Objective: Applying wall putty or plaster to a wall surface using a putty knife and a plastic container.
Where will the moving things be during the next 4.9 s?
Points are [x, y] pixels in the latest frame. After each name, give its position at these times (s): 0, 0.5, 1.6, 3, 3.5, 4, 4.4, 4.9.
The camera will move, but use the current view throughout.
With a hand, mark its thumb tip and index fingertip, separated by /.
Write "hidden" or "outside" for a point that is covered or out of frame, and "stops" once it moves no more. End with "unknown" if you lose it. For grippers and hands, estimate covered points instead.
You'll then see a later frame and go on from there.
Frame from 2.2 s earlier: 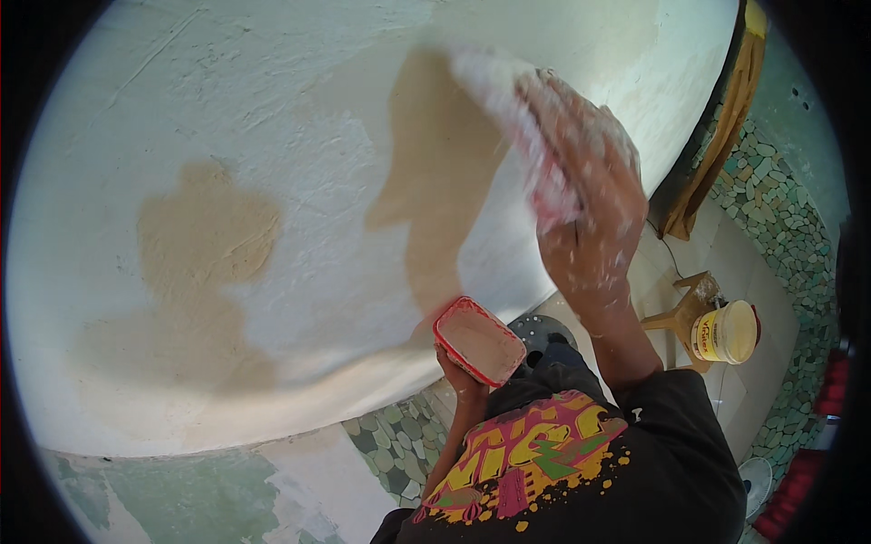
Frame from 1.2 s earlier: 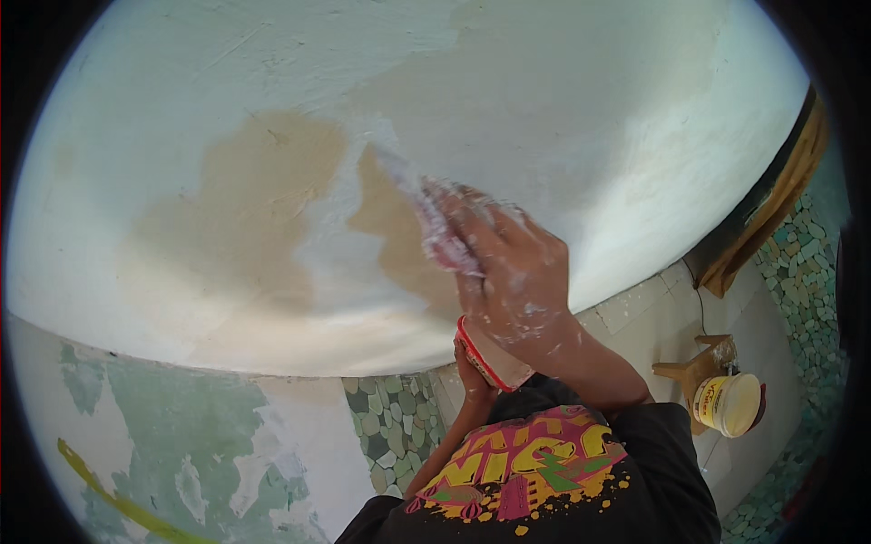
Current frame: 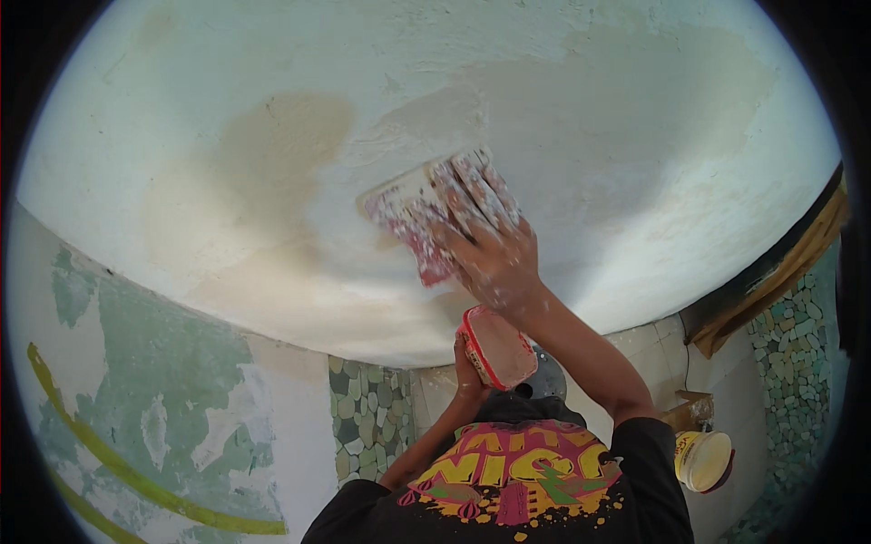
red plastic putty scraper: [426, 211] [335, 219] [415, 142] [392, 202] [401, 200] [390, 219] [399, 206] [391, 222]
red-rimmed plastic putty container: [498, 347] [431, 336] [465, 333] [459, 339] [456, 333] [461, 335] [458, 324] [456, 333]
left hand: [459, 333]/[485, 320] [397, 322]/[425, 313] [429, 315]/[459, 308] [421, 320]/[450, 312] [421, 316]/[451, 307] [425, 313]/[452, 305] [424, 305]/[452, 298] [423, 312]/[452, 305]
right hand: [445, 239]/[426, 219] [348, 244]/[330, 218] [422, 165]/[416, 120] [395, 229]/[378, 203] [409, 231]/[394, 217] [397, 244]/[383, 227] [412, 230]/[394, 201] [399, 239]/[391, 207]

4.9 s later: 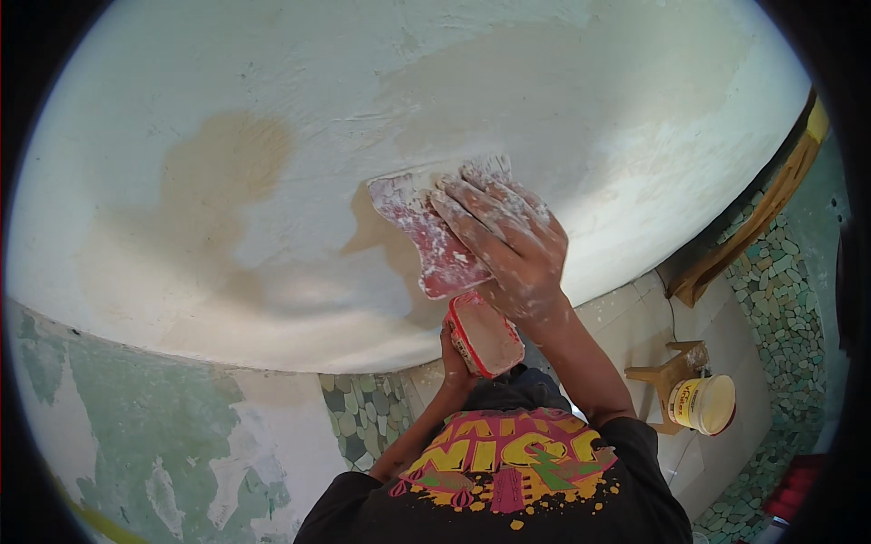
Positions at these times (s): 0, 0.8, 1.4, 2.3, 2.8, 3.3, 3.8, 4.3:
red plastic putty scraper: [440, 220] [440, 190] [508, 185] [321, 169] [292, 192] [366, 190] [446, 151] [517, 125]
red-rimmed plastic putty container: [485, 335] [490, 332] [493, 330] [487, 334] [485, 333] [483, 331] [502, 327] [496, 327]
right hand: [451, 242]/[442, 200] [469, 210]/[452, 196] [527, 203]/[512, 167] [355, 210]/[325, 189] [341, 236]/[305, 199] [400, 218]/[376, 191] [476, 182]/[457, 127] [532, 148]/[526, 98]

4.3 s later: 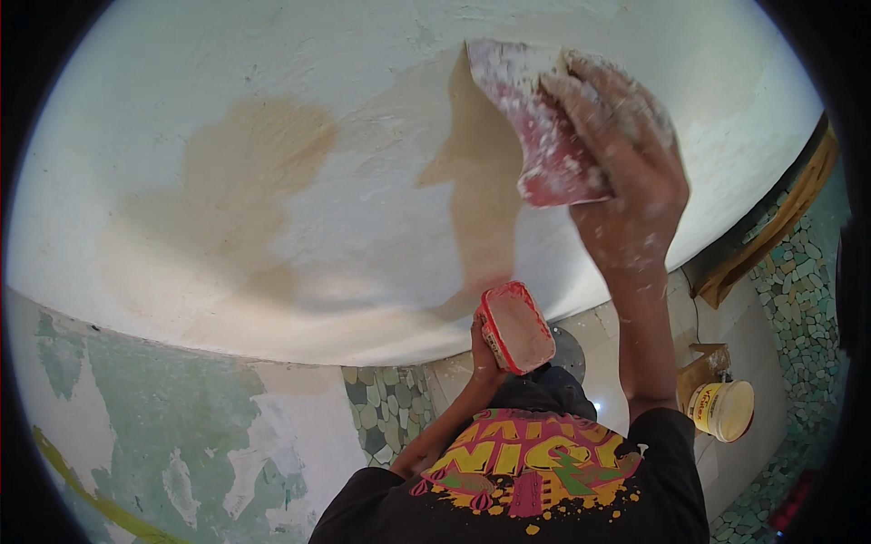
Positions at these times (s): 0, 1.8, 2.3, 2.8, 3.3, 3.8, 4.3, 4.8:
red plastic putty scraper: [544, 120] [691, 94] hidden [780, 106] [811, 139] [783, 163] [788, 114] [797, 131]
red-rimmed plastic putty container: [516, 328] [626, 295] [633, 313] [721, 263] [761, 234] [749, 214] [755, 227] [752, 226]
left hand: [476, 311]/[504, 298] [582, 294]/[605, 291] [602, 284]/[625, 282] [706, 214]/[711, 216] [752, 215]/[751, 218] [737, 196]/[742, 196] [744, 206]/[747, 209] [740, 205]/[742, 207]
right hand: [560, 145]/[553, 92] [703, 135]/[718, 82] unknown

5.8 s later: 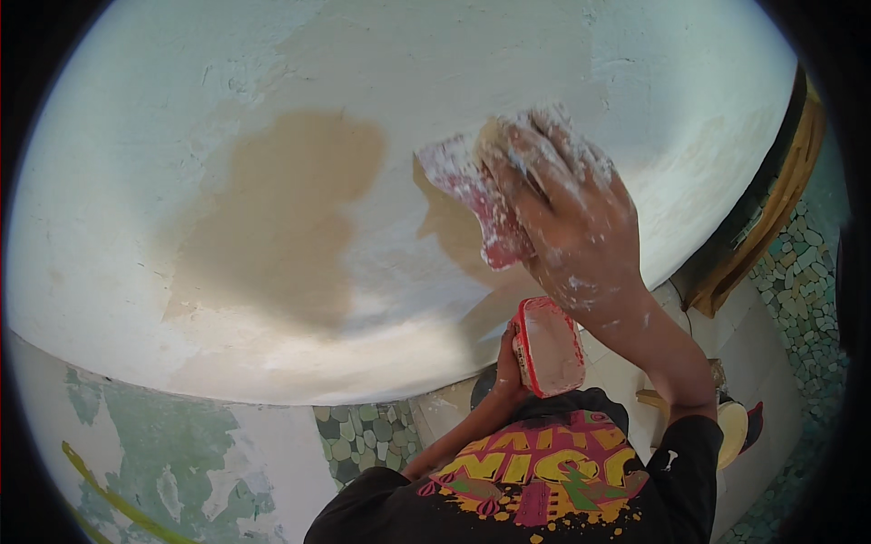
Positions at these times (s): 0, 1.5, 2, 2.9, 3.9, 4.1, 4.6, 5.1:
red plastic putty scraper: [479, 188] [388, 214] [439, 180] [601, 121] [464, 213] [523, 119] [487, 149] [553, 54]
red-rimmed plastic putty container: [548, 347] [484, 364] [506, 340] [533, 336] [530, 344] [540, 338] [544, 341] [561, 332]
left hand: [511, 320]/[549, 313] [451, 336]/[490, 332] [471, 315]/[503, 310] [495, 313]/[531, 307] [495, 314]/[529, 306] [503, 313]/[537, 308] [507, 317]/[539, 308] unknown
right hand: [510, 207]/[493, 152] [396, 241]/[383, 204] [438, 216]/[436, 183] [599, 148]/[600, 129] [488, 224]/[468, 167] [502, 166]/[491, 96] [494, 198]/[480, 132] [551, 97]/[547, 37]

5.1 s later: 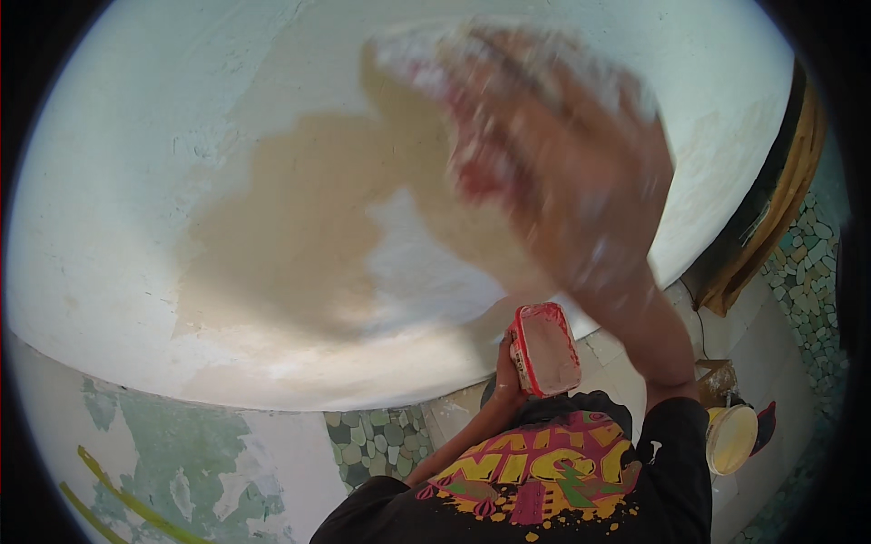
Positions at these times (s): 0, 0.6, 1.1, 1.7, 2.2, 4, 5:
red plastic putty scraper: [470, 102] [462, 106] [471, 221] [459, 176] [440, 203] [384, 275] [330, 256]
red-rimmed plastic putty container: [544, 350] [564, 341] [548, 336] [530, 330] [532, 342] hidden hidden
right hand: [471, 149]/[461, 85] [488, 161]/[471, 109] [480, 258]/[464, 235] [472, 229]/[459, 208] [458, 224]/[445, 197] [419, 299]/[390, 255] [353, 293]/[312, 246]

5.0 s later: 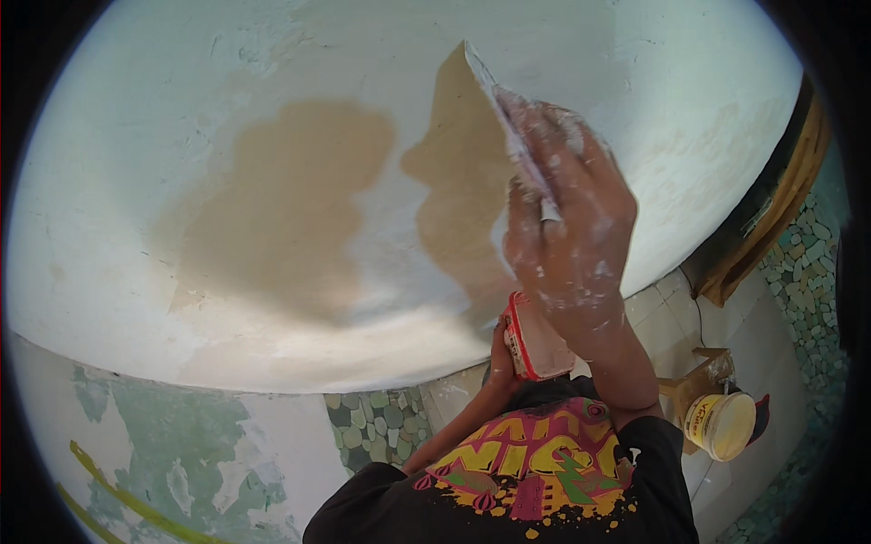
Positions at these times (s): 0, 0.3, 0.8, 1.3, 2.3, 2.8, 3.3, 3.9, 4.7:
red plastic putty scraper: [514, 129] [442, 170] [327, 330] [640, 167] [428, 288] [474, 241] [546, 206] [567, 212] [484, 261]
red-rimmed plastic putty container: hidden [503, 356] [492, 386] [556, 309] [485, 350] [517, 345] [493, 335] [526, 320] [515, 354]
right hand: [526, 186]/[502, 109] [446, 222]/[421, 152] [352, 356]/[326, 318] [632, 191]/[637, 157] [445, 302]/[438, 286] [469, 245]/[474, 228] [536, 230]/[536, 208] [554, 215]/[549, 186] [490, 275]/[483, 250]

